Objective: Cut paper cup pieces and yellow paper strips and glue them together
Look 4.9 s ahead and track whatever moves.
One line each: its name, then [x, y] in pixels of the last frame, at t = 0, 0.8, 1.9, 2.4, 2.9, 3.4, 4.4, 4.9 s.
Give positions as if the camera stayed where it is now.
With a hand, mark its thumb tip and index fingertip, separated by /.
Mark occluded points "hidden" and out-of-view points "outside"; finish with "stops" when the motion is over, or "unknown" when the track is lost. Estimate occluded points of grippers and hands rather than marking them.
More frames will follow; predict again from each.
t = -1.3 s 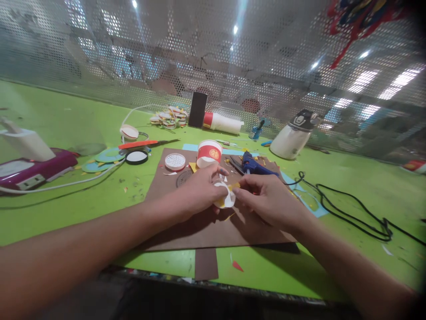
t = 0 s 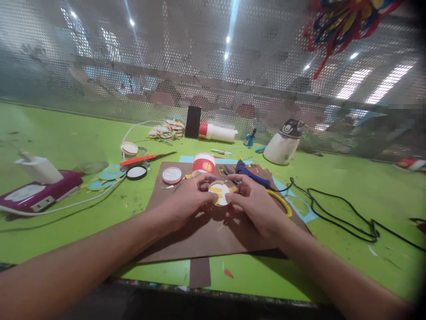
white paper cup disc with yellow strips: [220, 193] [221, 189] [221, 189] [222, 202] [225, 202] [221, 198] [211, 186] [211, 188]
left hand: [222, 201]/[223, 184] [224, 196]/[223, 181] [221, 195]/[221, 180] [221, 204]/[228, 201] [226, 203]/[231, 192] [222, 207]/[227, 198] [208, 192]/[213, 173] [210, 194]/[214, 175]
right hand: [226, 198]/[225, 178] [231, 182]/[228, 174] [249, 165]/[235, 166] [226, 191]/[224, 181] [226, 190]/[224, 180] [236, 179]/[234, 175] [249, 175]/[249, 169] [254, 181]/[252, 171]

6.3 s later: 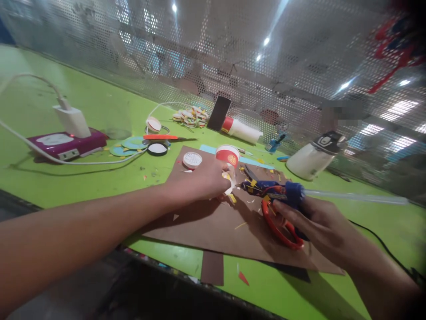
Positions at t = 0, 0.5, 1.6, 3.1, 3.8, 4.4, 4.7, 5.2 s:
white paper cup disc with yellow strips: [228, 183] [228, 184] [228, 185] [228, 184] [232, 174] [240, 186] [241, 190] [240, 193]
blue hot glue gun: [278, 191] [275, 191] [275, 192] [280, 191] [273, 192] [269, 202] stops
left hand: [223, 187]/[233, 187] [223, 188]/[232, 189] [223, 189]/[231, 190] [224, 189]/[229, 188] [228, 177]/[236, 171] [237, 191]/[246, 182] [241, 192]/[252, 186] [236, 194]/[245, 183]
right hand: [276, 206]/[283, 221] [272, 205]/[279, 220] [274, 206]/[276, 217] [276, 206]/[282, 221] [276, 203]/[271, 191] [267, 192]/[260, 193] [249, 191]/[245, 196] [251, 194]/[242, 197]

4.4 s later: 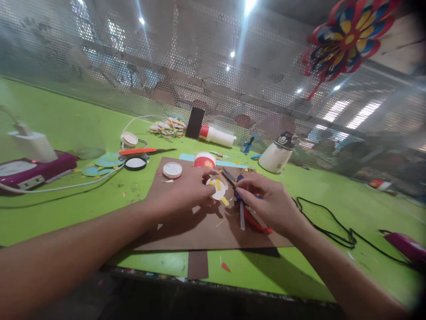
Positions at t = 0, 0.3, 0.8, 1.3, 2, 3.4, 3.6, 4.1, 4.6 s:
white paper cup disc with yellow strips: [216, 188] [217, 191] [217, 194] [217, 194] [219, 202] [218, 194] stops
left hand: [214, 192]/[222, 184] [217, 193]/[226, 186] [213, 195]/[220, 184] [218, 198]/[223, 185] [219, 203]/[227, 183] [218, 194]/[224, 182] [222, 193]/[223, 184] [216, 195]/[221, 183] [216, 195]/[222, 182]
right hand: [238, 189]/[233, 190] [225, 191]/[222, 196] [227, 193]/[220, 197] [231, 191]/[227, 190] [231, 206]/[231, 206] [236, 188]/[230, 184] [233, 190]/[226, 186] [229, 193]/[222, 187] [226, 193]/[225, 181]

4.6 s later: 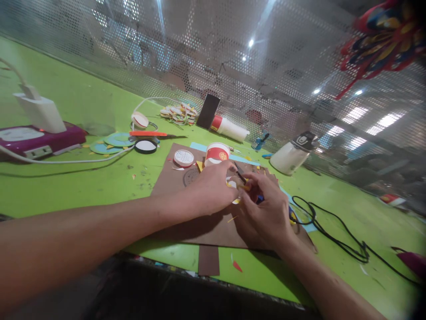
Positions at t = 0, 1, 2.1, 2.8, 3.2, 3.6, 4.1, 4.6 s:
right hand: [241, 189]/[241, 176] [244, 188]/[243, 175] [241, 191]/[240, 175] [252, 182]/[251, 170] [255, 180]/[254, 169] [260, 178]/[257, 168] [260, 178]/[258, 167] [256, 179]/[255, 171]

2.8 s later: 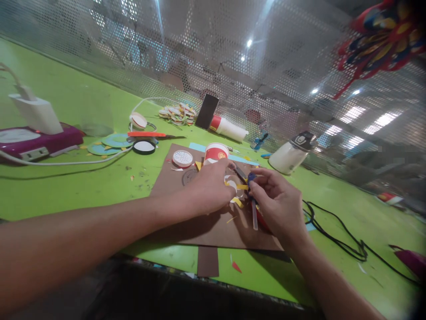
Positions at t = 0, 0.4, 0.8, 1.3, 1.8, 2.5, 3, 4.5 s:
white paper cup disc with yellow strips: [231, 189] [235, 185] [235, 186] [230, 192] [230, 190] [232, 192] [234, 190] [243, 188]
left hand: [227, 189]/[235, 175] [231, 185]/[241, 171] [230, 185]/[237, 172] [233, 196]/[236, 179] [232, 194]/[235, 177] [230, 195]/[234, 178] [234, 192]/[237, 181] [244, 191]/[248, 181]
right hand: [251, 182]/[249, 171] [254, 180]/[253, 169] [259, 178]/[256, 168] [259, 178]/[256, 167] [254, 179]/[254, 171] [259, 173]/[257, 182] [246, 182]/[245, 167] [283, 163]/[276, 161]

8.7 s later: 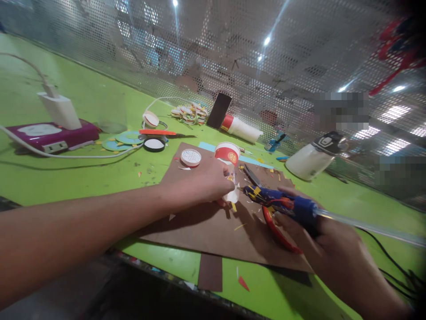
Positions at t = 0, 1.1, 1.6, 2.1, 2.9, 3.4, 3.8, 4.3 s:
white paper cup disc with yellow strips: [231, 191] [231, 192] [232, 190] [232, 191] [233, 189] [236, 186] [238, 184] [239, 188]
blue hot glue gun: [286, 203] [287, 203] [297, 200] [287, 203] [297, 200] [298, 190] [276, 200] [279, 206]
left hand: [226, 190]/[229, 191] [226, 190]/[229, 192] [227, 191]/[231, 192] [229, 192]/[236, 190] [229, 191]/[236, 188] [233, 189]/[240, 184] [234, 187]/[240, 182] [241, 192]/[242, 187]
right hand: [281, 214]/[271, 196] [281, 215]/[285, 227] [290, 213]/[284, 212] [279, 214]/[274, 203] [289, 214]/[284, 217] [286, 195]/[293, 175] [281, 211]/[278, 180] [253, 194]/[249, 194]

